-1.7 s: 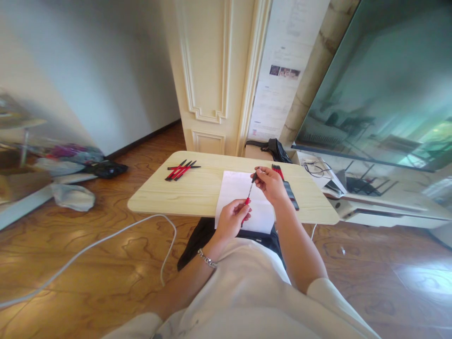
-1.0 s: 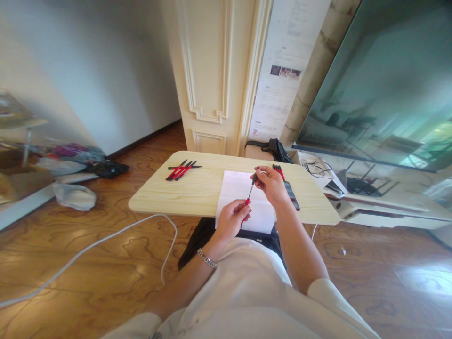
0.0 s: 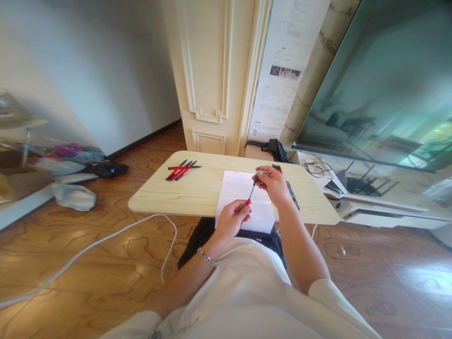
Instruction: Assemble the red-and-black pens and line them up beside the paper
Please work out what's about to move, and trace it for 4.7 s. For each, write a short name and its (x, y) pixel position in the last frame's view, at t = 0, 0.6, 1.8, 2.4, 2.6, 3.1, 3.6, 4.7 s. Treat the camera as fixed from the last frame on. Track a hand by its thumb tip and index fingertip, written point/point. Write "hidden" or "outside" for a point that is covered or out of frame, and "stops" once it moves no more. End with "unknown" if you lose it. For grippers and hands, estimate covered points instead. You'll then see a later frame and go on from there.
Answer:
red-and-black pen: (247, 203) (246, 203) (247, 207) (249, 209) (249, 211) (249, 212) (250, 211) (269, 193)
black pen grip section: (256, 180) (249, 194) (251, 198) (252, 203) (254, 199) (252, 200) (252, 199) hidden
left hand: (251, 206)/(251, 204) (250, 205)/(251, 204) (252, 208)/(250, 209) (255, 211)/(249, 212) (252, 206)/(255, 210) (256, 213)/(250, 214) (256, 213)/(253, 214) (251, 205)/(247, 198)
right hand: (259, 171)/(258, 171) (251, 185)/(250, 184) (251, 191)/(251, 197) (248, 194)/(254, 198) (258, 190)/(250, 191) (248, 196)/(254, 198) (250, 196)/(248, 197) (288, 178)/(278, 186)

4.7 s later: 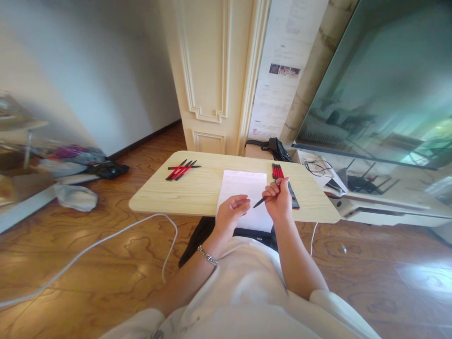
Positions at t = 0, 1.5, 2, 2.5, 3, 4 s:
red-and-black pen: (268, 192) (271, 180) (249, 177) (247, 179) (247, 179) (270, 180)
left hand: (250, 204)/(247, 197) (240, 200)/(241, 196) stops
right hand: (288, 176)/(277, 185) (281, 170)/(272, 176) (243, 173)/(241, 178) (239, 180)/(238, 183) (241, 182)/(240, 184) (281, 165)/(270, 181)

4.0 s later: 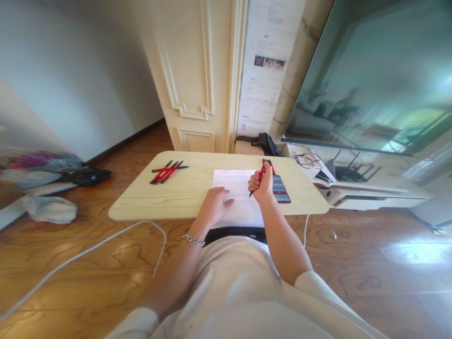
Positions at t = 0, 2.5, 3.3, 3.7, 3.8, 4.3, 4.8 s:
red-and-black pen: (259, 177) (271, 166) stops
red-and-black pen: (171, 173) (171, 173) (167, 172) (169, 171) (169, 171) (211, 182) (233, 196)
left hand: (232, 200)/(230, 194) (242, 196)/(243, 194) (169, 177)/(172, 180) (168, 175)/(166, 177) (169, 175)/(166, 176) (208, 187)/(206, 191) (236, 199)/(230, 200)
right hand: (270, 162)/(260, 178) (272, 167)/(275, 163) (288, 176)/(287, 179) (289, 178)/(288, 180) (289, 177)/(288, 180) (250, 190)/(248, 187) (244, 196)/(241, 193)

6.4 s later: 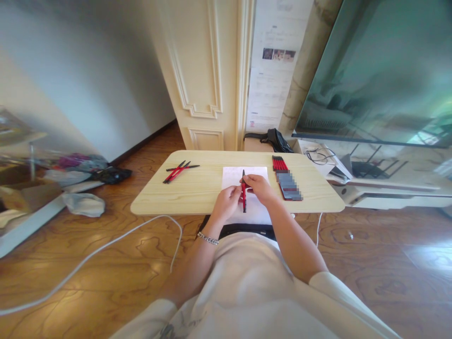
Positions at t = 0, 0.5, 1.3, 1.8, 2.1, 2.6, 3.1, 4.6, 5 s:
red-and-black pen: (244, 192) (243, 195) (244, 200) (245, 201) (245, 201) (245, 202) (245, 203) (239, 209) (238, 208)

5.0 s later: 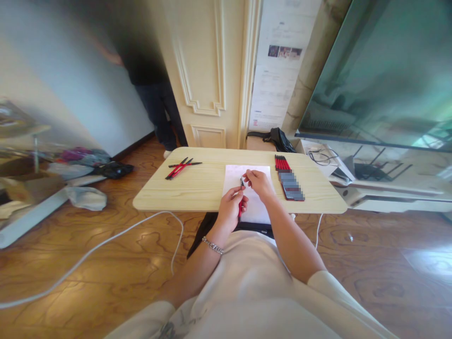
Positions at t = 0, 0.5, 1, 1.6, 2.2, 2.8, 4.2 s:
red-and-black pen: (241, 206) (240, 207) (241, 207) (244, 209) (242, 205) (244, 198) (246, 198)
left hand: (246, 192)/(246, 189) (247, 193)/(246, 191) (248, 192)/(247, 189) (251, 195)/(251, 192) (247, 187)/(245, 185) (250, 184)/(247, 180) (247, 182)/(246, 183)
right hand: (245, 173)/(243, 180) (246, 179)/(250, 182) (248, 174)/(247, 182) (252, 172)/(252, 177) (248, 177)/(247, 183) (248, 186)/(245, 192) (245, 192)/(247, 190)

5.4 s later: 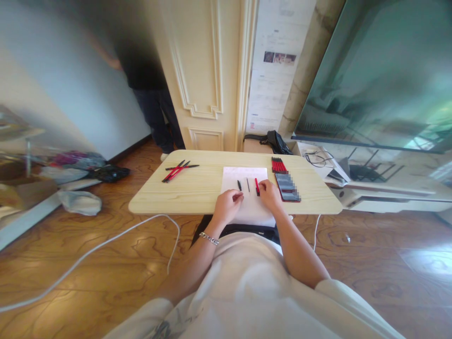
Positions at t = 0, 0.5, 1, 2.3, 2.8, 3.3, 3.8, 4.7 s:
red-and-black pen: (257, 187) (257, 187) (256, 187) (239, 187) stops
thin pen refill: (248, 186) (248, 186) (248, 186) (248, 186) (248, 186) (248, 186) (248, 186) (252, 173)
right hand: (262, 184)/(259, 184) (262, 186)/(258, 187) (255, 180)/(259, 184) (252, 183)/(252, 182) (253, 177)/(250, 176) (249, 177)/(248, 176) (252, 177)/(248, 178) (252, 171)/(250, 170)

